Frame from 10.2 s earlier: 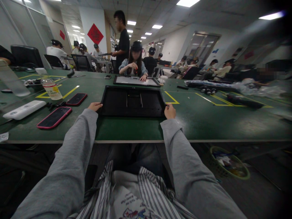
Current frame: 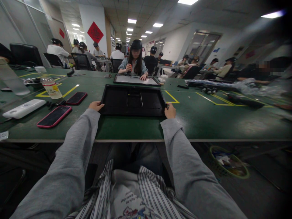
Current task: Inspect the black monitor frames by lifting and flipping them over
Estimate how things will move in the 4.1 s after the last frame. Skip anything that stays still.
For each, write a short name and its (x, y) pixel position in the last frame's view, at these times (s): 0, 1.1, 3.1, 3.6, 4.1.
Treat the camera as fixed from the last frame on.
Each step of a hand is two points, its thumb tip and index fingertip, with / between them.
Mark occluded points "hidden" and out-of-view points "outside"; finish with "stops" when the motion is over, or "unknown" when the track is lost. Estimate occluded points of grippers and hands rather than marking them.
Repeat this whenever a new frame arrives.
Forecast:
black monitor bezel frame: (134, 100) (134, 97) (140, 100) (155, 98) (132, 100)
black monitor back cover: (134, 101) (134, 101) (140, 101) (155, 98) (132, 100)
left hand: (105, 105)/(103, 103) (102, 101)/(103, 98) (117, 104)/(115, 104) (134, 105)/(132, 103) (100, 103)/(98, 100)
right hand: (166, 108)/(167, 103) (168, 106)/(169, 100) (171, 106)/(172, 102) (171, 107)/(171, 103) (164, 108)/(166, 103)

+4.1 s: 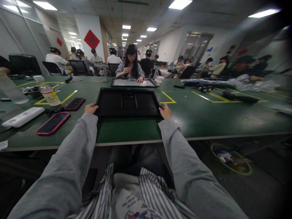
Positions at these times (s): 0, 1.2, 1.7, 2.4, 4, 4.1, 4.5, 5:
black monitor bezel frame: (129, 102) (128, 94) (128, 102) (128, 102) (142, 100) (148, 99) (149, 98) (130, 103)
black monitor back cover: (129, 103) (128, 103) (128, 103) (128, 103) (142, 101) (148, 99) (149, 98) (130, 103)
left hand: (98, 107)/(96, 105) (96, 102)/(97, 97) (98, 107)/(100, 105) (98, 108)/(96, 107) (124, 108)/(121, 106) (137, 108)/(132, 104) (133, 106)/(130, 104) (101, 106)/(100, 106)
right hand: (160, 109)/(162, 103) (164, 104)/(165, 98) (160, 108)/(160, 104) (159, 108)/(160, 104) (164, 106)/(165, 103) (164, 106)/(164, 104) (165, 106)/(165, 104) (162, 108)/(163, 103)

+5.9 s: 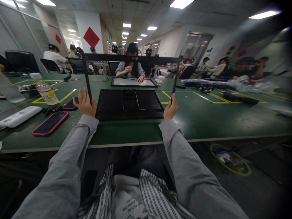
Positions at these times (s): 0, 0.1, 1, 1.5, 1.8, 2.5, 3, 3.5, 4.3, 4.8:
black monitor bezel frame: (130, 87) (131, 83) (129, 102) (129, 102) (129, 102) (130, 102) (129, 104) (130, 103) (130, 98) (129, 95)
black monitor back cover: (129, 104) (129, 104) (129, 104) (129, 104) (129, 104) (129, 104) (129, 104) (129, 104) (130, 98) (129, 96)
left hand: (94, 99)/(91, 92) (93, 97)/(89, 89) (98, 106)/(100, 103) (98, 106)/(99, 104) (99, 106)/(98, 105) (98, 106)/(97, 105) (99, 106)/(96, 105) (101, 102)/(100, 98) (119, 112)/(119, 109) (120, 106)/(116, 106)
right hand: (170, 103)/(172, 94) (173, 102)/(177, 93) (162, 109)/(162, 104) (162, 109)/(162, 103) (162, 109)/(162, 103) (163, 109)/(162, 104) (163, 109)/(162, 104) (161, 104)/(166, 96) (145, 110)/(144, 108) (142, 104)/(144, 106)

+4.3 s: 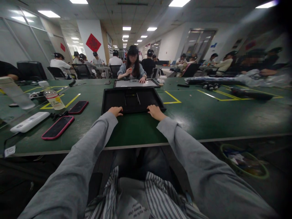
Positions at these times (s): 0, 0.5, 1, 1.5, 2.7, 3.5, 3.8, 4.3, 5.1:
black monitor bezel frame: (132, 100) (131, 98) (132, 107) (132, 107) (133, 107) (132, 107) (132, 107) (132, 107) (130, 96)
black monitor back cover: (132, 101) (131, 99) (132, 107) (132, 107) (132, 108) (132, 108) (132, 108) (132, 107) (130, 96)
left hand: (122, 115)/(122, 112) (123, 109)/(119, 109) (119, 112)/(115, 116) (101, 111)/(100, 110) (101, 111)/(102, 111) (118, 111)/(118, 103) (122, 119)/(125, 114) (125, 124)/(126, 121) (125, 108)/(124, 105)
right hand: (148, 112)/(147, 110) (145, 106)/(146, 108) (155, 112)/(154, 112) (165, 110)/(164, 104) (166, 110)/(165, 105) (157, 110)/(159, 102) (152, 116)/(150, 112) (148, 122)/(148, 120) (140, 105)/(142, 104)

